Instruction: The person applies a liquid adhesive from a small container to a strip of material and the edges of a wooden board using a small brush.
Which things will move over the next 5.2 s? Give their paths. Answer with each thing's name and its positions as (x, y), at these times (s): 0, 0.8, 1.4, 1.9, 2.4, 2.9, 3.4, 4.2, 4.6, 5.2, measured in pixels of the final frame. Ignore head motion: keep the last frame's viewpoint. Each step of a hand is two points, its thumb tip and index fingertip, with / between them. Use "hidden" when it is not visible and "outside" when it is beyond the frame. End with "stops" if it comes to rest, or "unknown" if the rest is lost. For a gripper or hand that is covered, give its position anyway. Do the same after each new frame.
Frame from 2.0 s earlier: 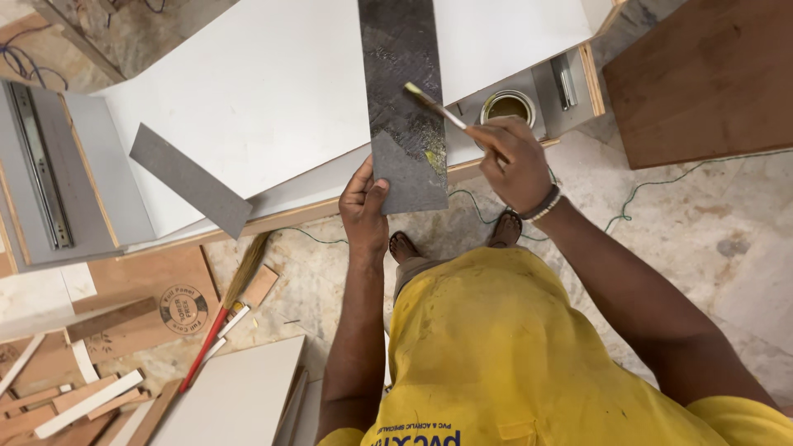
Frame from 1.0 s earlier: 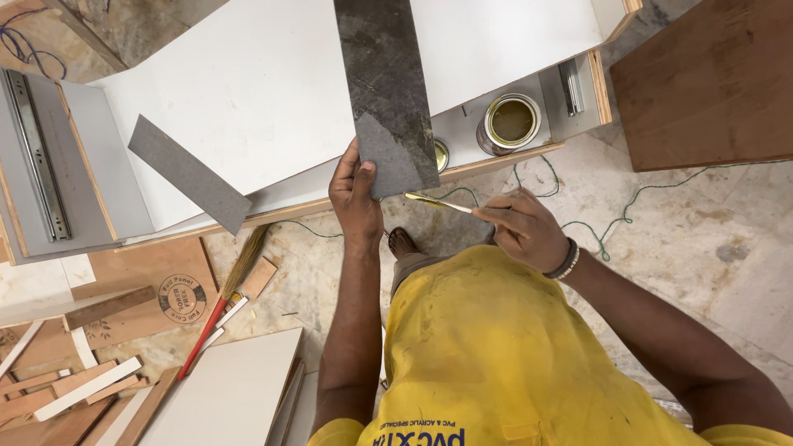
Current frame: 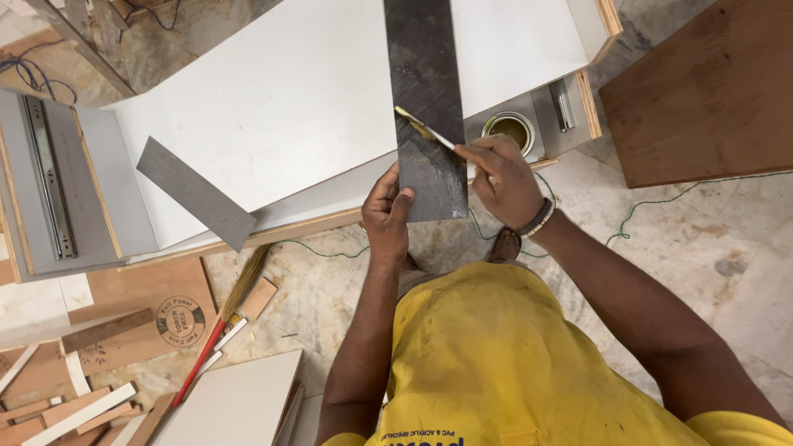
long dark laminate strip: (425, 99) (401, 113) (398, 122) (413, 126) (393, 152) (378, 144) (350, 155) (355, 157) (364, 155) (365, 151)
small wooden glue brush: (436, 135) (454, 191) (503, 141) (536, 162) (511, 189) (474, 198) (465, 213) (516, 143) (527, 160) (534, 154)
left hand: (409, 190)/(401, 161) (391, 185)/(379, 163) (427, 201)/(406, 181) (368, 165)/(416, 142) (371, 181)/(416, 134) (379, 175)/(409, 137) (343, 175)/(364, 141) (357, 189)/(377, 153) (367, 185)/(389, 153) (370, 185)/(392, 150)
right hand: (483, 170)/(460, 149) (496, 222)/(473, 204) (492, 188)/(491, 200) (518, 215)/(512, 212) (519, 233)/(508, 219) (517, 221)/(496, 200) (510, 227)/(489, 212) (526, 155)/(527, 145) (545, 181)/(541, 174) (554, 167)/(536, 178)

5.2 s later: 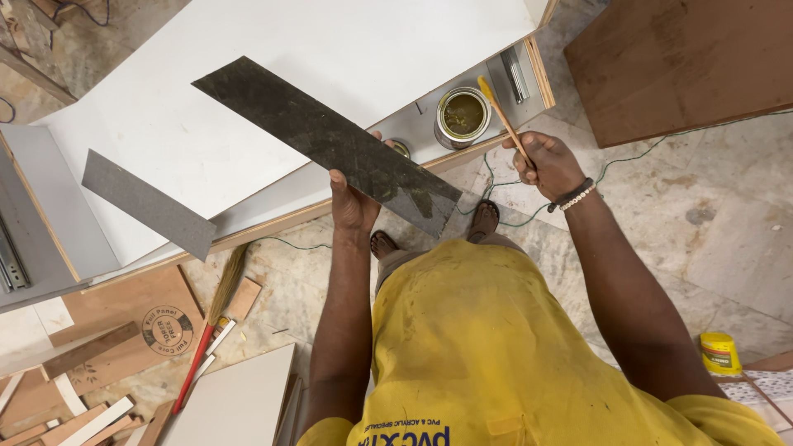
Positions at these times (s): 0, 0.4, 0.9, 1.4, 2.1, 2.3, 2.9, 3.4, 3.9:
long dark laminate strip: (328, 140) (347, 132) (329, 128) (319, 122) (298, 136) (305, 128) (300, 147) (273, 149) (277, 158)
small wooden glue brush: (507, 124) (461, 162) (446, 201) (436, 156) (439, 185) (417, 173) (429, 182) (432, 172) (428, 186)
left hand: (336, 175)/(358, 135) (341, 172)/(374, 126) (321, 169)/(355, 118) (320, 166)/(352, 117) (295, 166)/(317, 127) (314, 168)/(336, 127) (296, 174)/(314, 135) (281, 187)/(292, 140) (283, 188)/(292, 143)
right hand: (528, 135)/(511, 149) (495, 180)/(490, 169) (489, 198)/(480, 203) (479, 179)/(471, 166) (479, 198)/(468, 189) (459, 184)/(448, 173) (468, 192)/(457, 181) (477, 186)/(467, 174) (466, 205)/(456, 193)

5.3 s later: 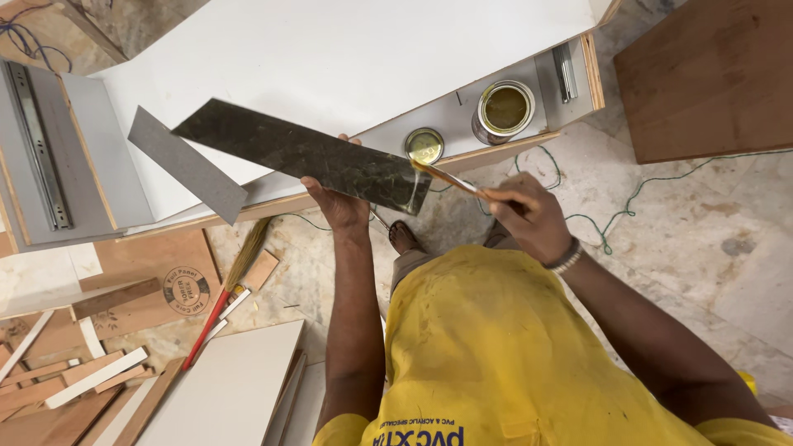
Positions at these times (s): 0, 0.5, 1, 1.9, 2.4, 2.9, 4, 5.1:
long dark laminate strip: (306, 154) (307, 145) (310, 129) (364, 124) (327, 131) (354, 227) (372, 173) (425, 111)
small wooden glue brush: (458, 183) (477, 178) (452, 177) (434, 165) (452, 203) (518, 145) (587, 134) (566, 31)
left hand: (306, 182)/(320, 141) (304, 173)/(319, 132) (317, 151)/(327, 115) (343, 142)/(384, 111) (307, 150)/(340, 125) (332, 256)/(352, 210) (350, 160)/(351, 165) outside
right hand: (493, 209)/(486, 196) (515, 193)/(506, 181) (482, 198)/(471, 184) (475, 173)/(462, 163) (491, 201)/(477, 194) (540, 173)/(531, 163) (588, 182)/(581, 169) (580, 51)/(581, 37)

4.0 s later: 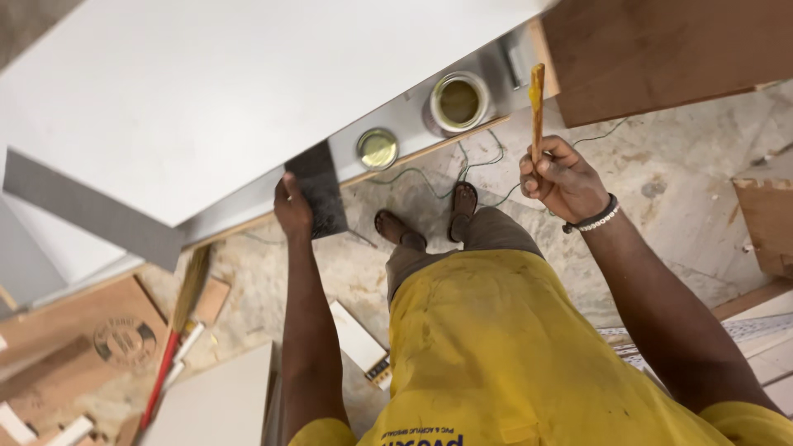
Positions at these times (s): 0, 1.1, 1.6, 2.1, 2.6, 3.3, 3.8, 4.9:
long dark laminate strip: (315, 183) (339, 142) stops
small wooden glue brush: (537, 116) (488, 6) outside outside outside outside outside outside
left hand: (287, 175)/(288, 178) outside outside outside outside outside outside outside
right hand: (545, 164)/(537, 153) (505, 25)/(505, 11) outside outside outside outside outside outside

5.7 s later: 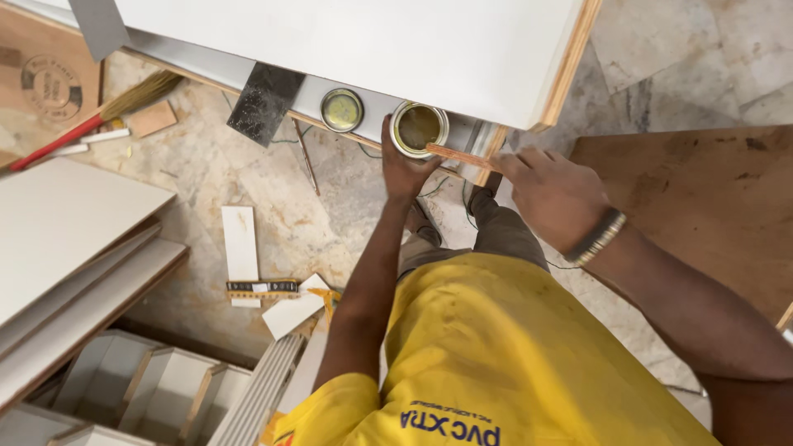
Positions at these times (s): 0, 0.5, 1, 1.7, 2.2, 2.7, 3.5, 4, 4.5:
small wooden glue brush: (463, 157) (424, 148) (434, 162) (432, 159) (435, 163) (578, 49) (504, 27) (515, 46) outside
left hand: (444, 157)/(385, 115) (441, 153)/(392, 111) (409, 201)/(374, 164) (399, 224)/(373, 196) (405, 221)/(382, 193) (412, 129)/(399, 104) outside outside outside
right hand: (520, 186)/(498, 157) (441, 163)/(444, 153) (444, 202)/(446, 186) (447, 188)/(424, 188) (456, 185)/(427, 187) (588, 85)/(553, 78) (523, 52)/(512, 48) (531, 66)/(520, 67) outside

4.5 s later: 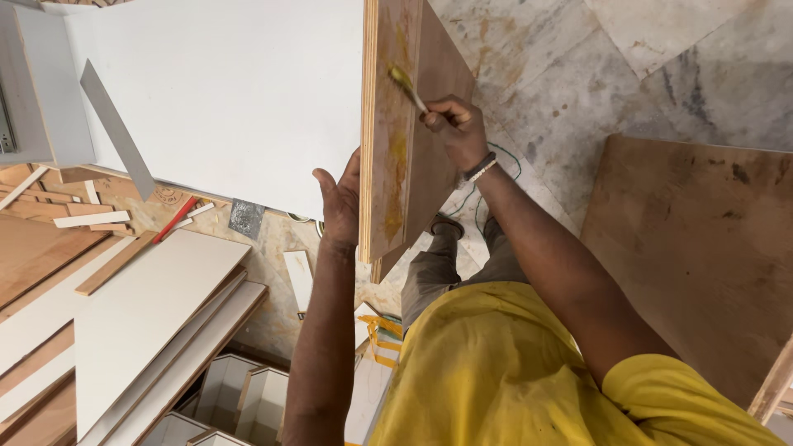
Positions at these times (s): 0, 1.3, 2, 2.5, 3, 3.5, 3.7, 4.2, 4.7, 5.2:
small wooden glue brush: (411, 94) (443, 88) (411, 92) (389, 95) (433, 83) outside (440, 32) (429, 68) outside outside
left hand: (312, 172)/(377, 143) (401, 131)/(401, 129) (597, 138)/(600, 134) (482, 124)/(486, 119) (403, 129)/(403, 125) (395, 127)/(391, 126) (395, 123)/(390, 123) (398, 113)/(393, 115) stops
right hand: (429, 115)/(426, 110) (453, 124)/(450, 119) unknown

